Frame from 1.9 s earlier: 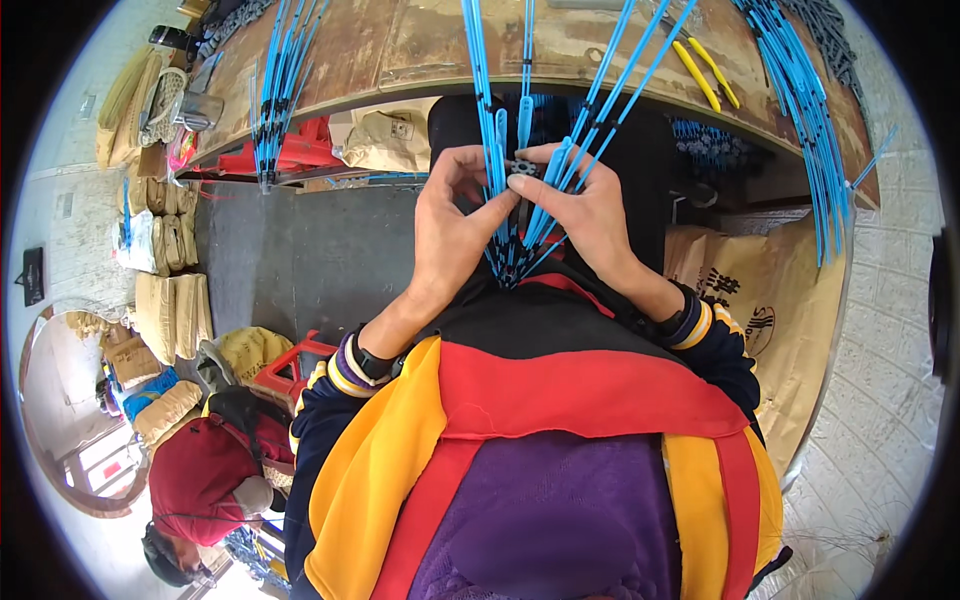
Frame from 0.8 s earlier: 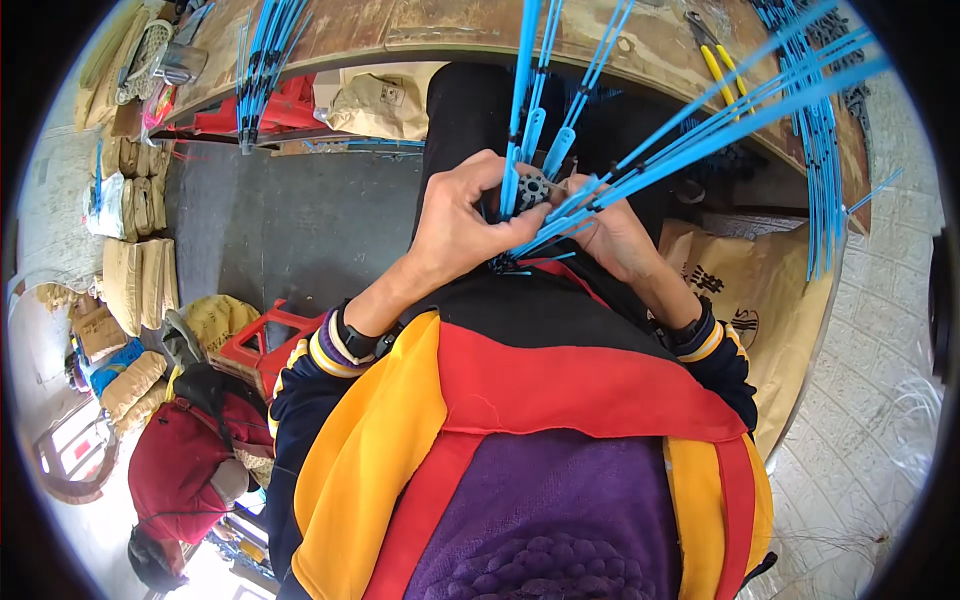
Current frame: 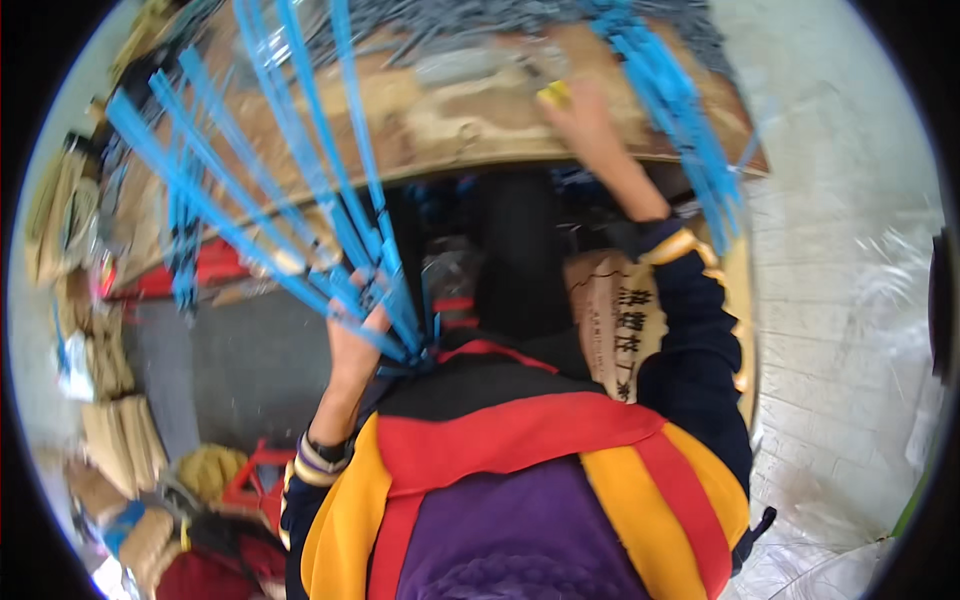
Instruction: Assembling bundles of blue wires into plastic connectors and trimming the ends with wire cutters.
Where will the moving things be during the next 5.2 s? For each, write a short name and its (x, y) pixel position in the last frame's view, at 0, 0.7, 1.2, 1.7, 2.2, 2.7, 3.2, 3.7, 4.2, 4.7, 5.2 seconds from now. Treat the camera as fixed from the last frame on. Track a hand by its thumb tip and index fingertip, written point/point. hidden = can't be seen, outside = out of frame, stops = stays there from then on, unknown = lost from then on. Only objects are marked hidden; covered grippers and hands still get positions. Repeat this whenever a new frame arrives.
blue umbrella rib frame with gray hub: (353, 270) (376, 327) (380, 324) (378, 313) (386, 310) (382, 308) (380, 311) (374, 305) (371, 318) (373, 308) (198, 200)
yellow-handled wire cutters: (552, 93) (455, 328) (462, 326) (464, 314) (462, 318) (468, 335) (460, 340) (451, 316) (438, 333) (439, 314) (517, 133)
left hand: (391, 294)/(380, 277) (410, 346)/(410, 309) (419, 344)/(420, 309) (410, 330)/(421, 301) (415, 338)/(421, 298) (409, 339)/(416, 296) (410, 338)/(423, 296) (403, 330)/(390, 289) (400, 352)/(393, 323) (406, 341)/(397, 317) (200, 177)/(198, 173)
right hand: (544, 105)/(561, 87) (463, 333)/(433, 311) (468, 332)/(439, 309) (487, 316)/(448, 289) (491, 346)/(449, 304) (472, 360)/(457, 335) (482, 370)/(471, 348) (470, 351)/(466, 324) (440, 334)/(465, 352) (438, 331)/(476, 335) (524, 151)/(532, 122)

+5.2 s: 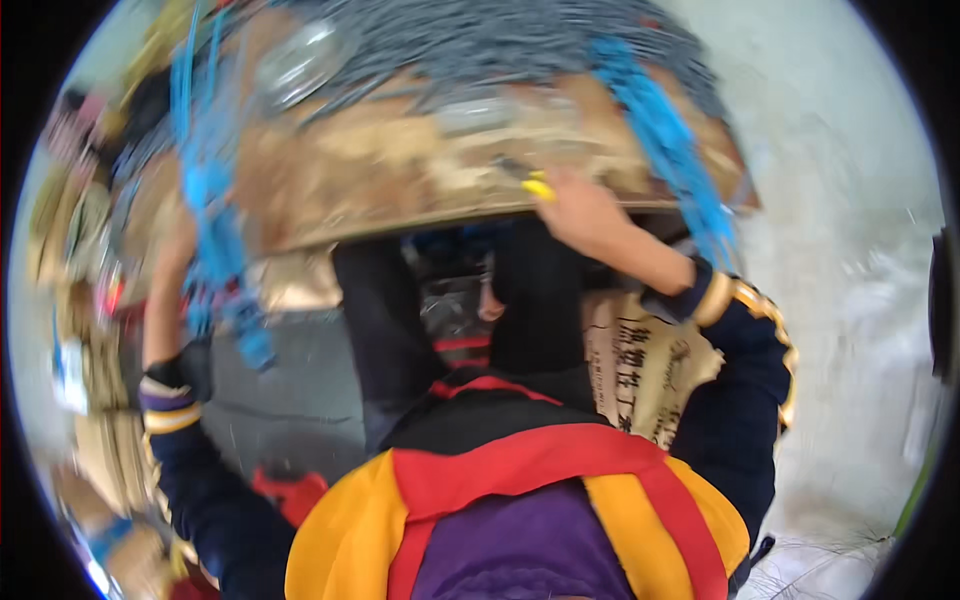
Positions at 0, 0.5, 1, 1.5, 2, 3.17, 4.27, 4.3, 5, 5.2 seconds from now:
bundle of blue ribs with black tips: hidden hidden outside (410, 163) (432, 157) (405, 184) (391, 213) (403, 213) (454, 157) (412, 187)
left hand: (221, 202)/(217, 198) (211, 179)/(202, 163) (439, 80)/(458, 47) (389, 133)/(380, 125) (421, 145)/(422, 130) (364, 190)/(361, 177) (362, 229)/(370, 202) (373, 235)/(383, 211) (453, 123)/(447, 118) (408, 170)/(406, 171)
right hand: (541, 202)/(548, 174) (632, 97)/(633, 96) (623, 7)/(625, 2) (499, 138)/(503, 129) (637, 90)/(647, 85) (587, 89)/(594, 85) (655, 74)/(657, 72) (654, 77)/(656, 76) (538, 117)/(536, 125) (648, 72)/(655, 72)

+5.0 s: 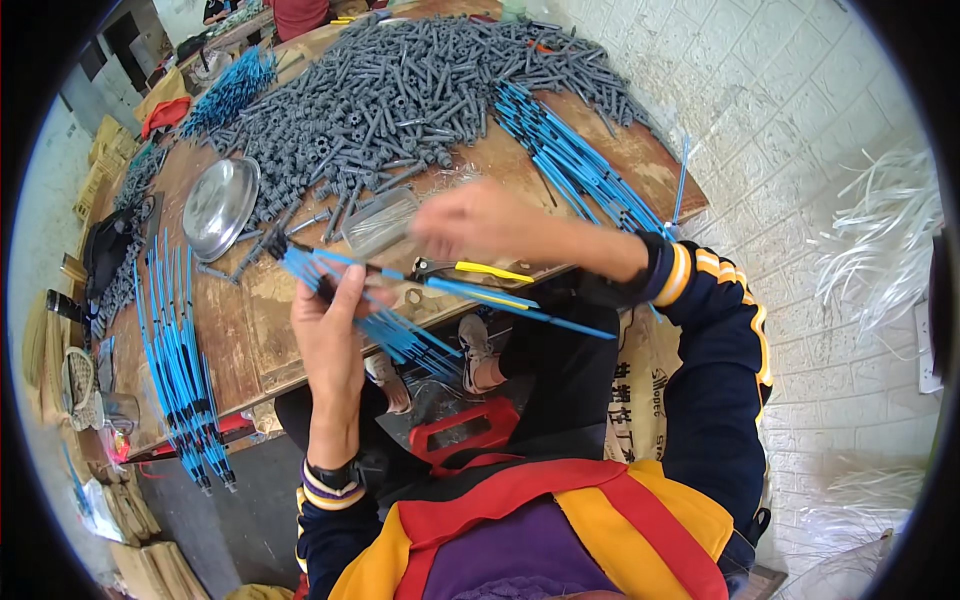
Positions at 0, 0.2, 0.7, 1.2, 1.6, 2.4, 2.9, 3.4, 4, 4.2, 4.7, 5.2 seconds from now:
bundle of blue ribs with black tips: (360, 307) (330, 352) (327, 329) (306, 329) (343, 351) (310, 349) (359, 354) (321, 340) (385, 459) (372, 392) (367, 332) (412, 410)
left hand: (348, 274)/(342, 269) (322, 338)/(321, 337) (320, 312)/(321, 302) (291, 320)/(288, 301) (338, 347)/(343, 342) (314, 332)/(304, 312) (350, 347)/(366, 334) (284, 284)/(285, 252) (405, 453)/(393, 423) (390, 378)/(386, 349) (375, 321)/(384, 292) (422, 400)/(434, 384)
right hand: (429, 233)/(433, 237) (548, 110)/(555, 106) (532, 92)/(529, 85) (452, 169)/(448, 164) (546, 102)/(550, 98) (385, 318)/(383, 303) (538, 105)/(544, 101) (384, 232)/(386, 224) (409, 356)/(397, 343) (383, 219)/(383, 214) (394, 208)/(390, 204) (434, 371)/(409, 363)

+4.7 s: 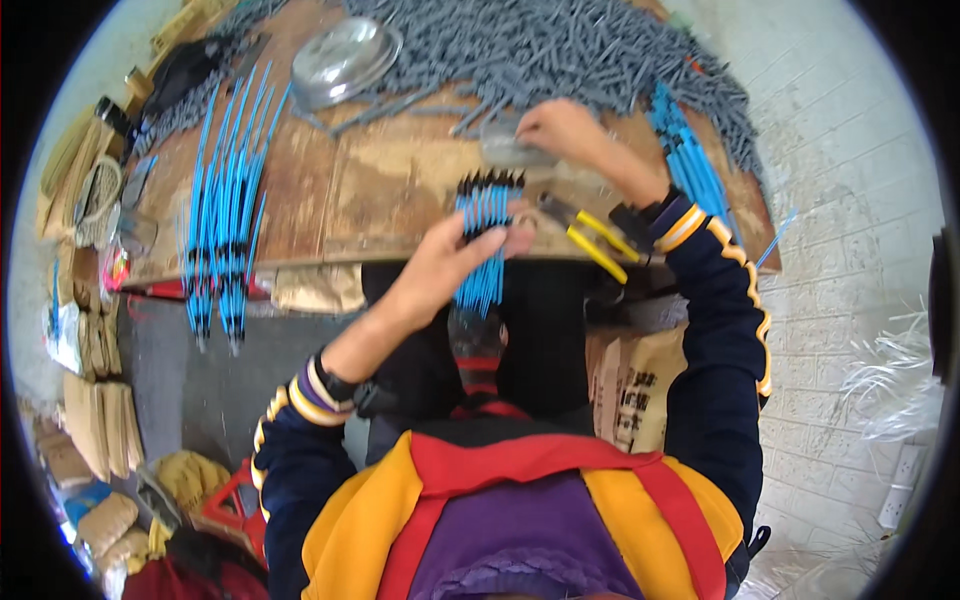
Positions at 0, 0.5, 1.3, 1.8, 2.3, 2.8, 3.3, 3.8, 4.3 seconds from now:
bundle of blue ribs with black tips: (485, 237) (480, 335) (477, 341) (481, 341) (487, 344) (493, 347) (494, 347) (492, 273) (494, 250)
thin metal wire: hidden (502, 285) (498, 300) (498, 304) (499, 311) (496, 311) (490, 315) (474, 263) (480, 243)
left hand: (501, 230)/(517, 207) (498, 327)/(512, 317) (493, 336)/(506, 324) (498, 340)/(510, 328) (502, 345)/(517, 333) (509, 349)/(524, 336) (511, 352)/(526, 341) (509, 290)/(522, 274) (508, 260)/(522, 245)
right hand: (526, 140)/(522, 135) (535, 302)/(516, 284) (545, 318)/(513, 296) (541, 319)/(515, 300) (539, 317)/(519, 305) (528, 316)/(516, 300) (521, 320)/(504, 301) (527, 149)/(525, 142) (527, 141)/(524, 135)

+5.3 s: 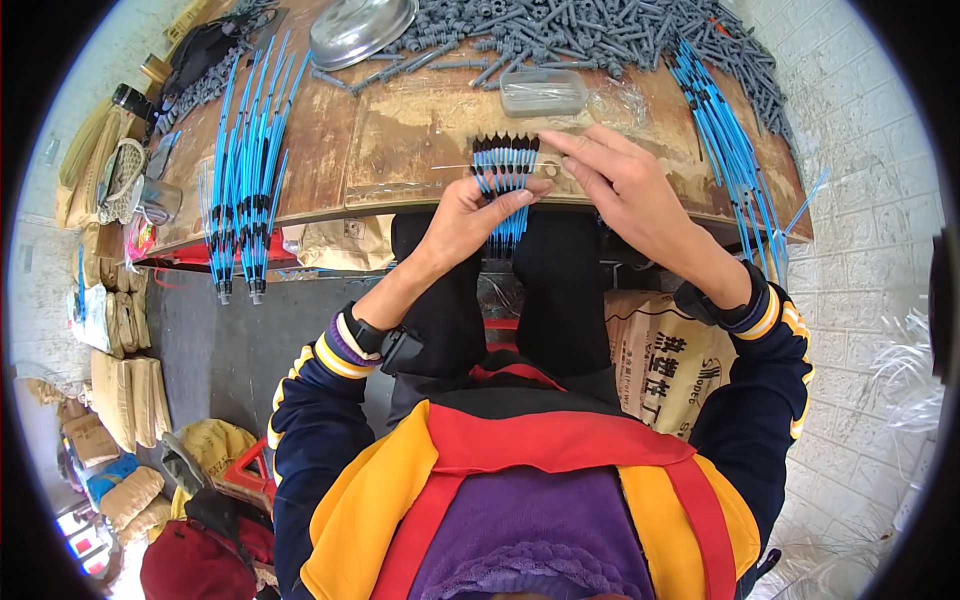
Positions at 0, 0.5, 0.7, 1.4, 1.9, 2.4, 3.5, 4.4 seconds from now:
right hand: (576, 164)/(547, 129) (571, 162)/(541, 128) (571, 163)/(542, 129) (564, 151)/(547, 131) (572, 147)/(552, 128) (567, 150)/(547, 130) (573, 154)/(544, 126) (572, 141)/(543, 119)

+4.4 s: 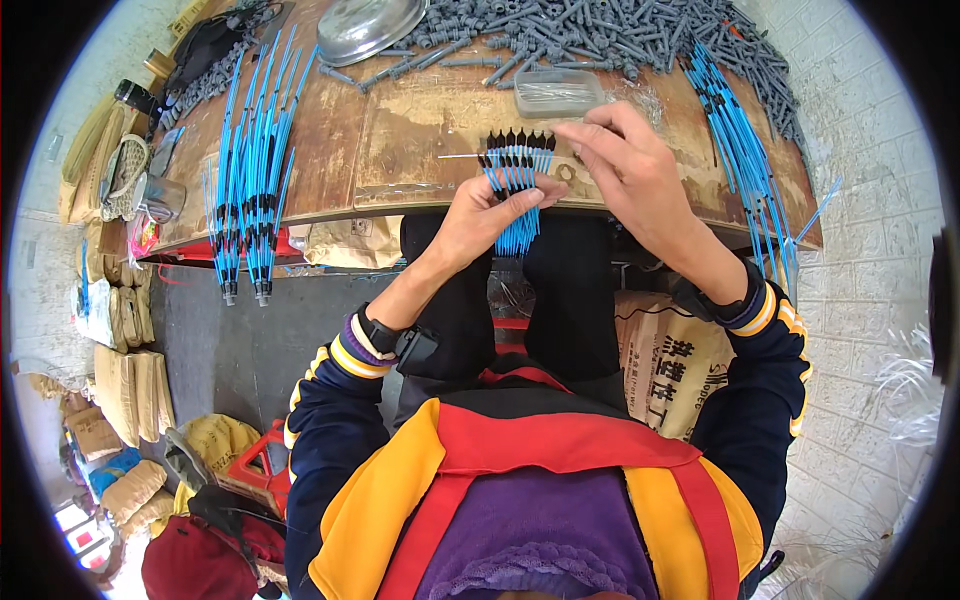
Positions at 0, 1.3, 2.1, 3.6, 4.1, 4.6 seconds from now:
bundle of blue ribs with black tips: (518, 187) (524, 189) hidden (524, 189) (533, 195) (535, 155)
right hand: (592, 147)/(563, 123) (580, 143)/(550, 126) (582, 149)/(546, 126) (605, 160)/(591, 133) (609, 97)/(592, 60) (578, 206)/(511, 194)

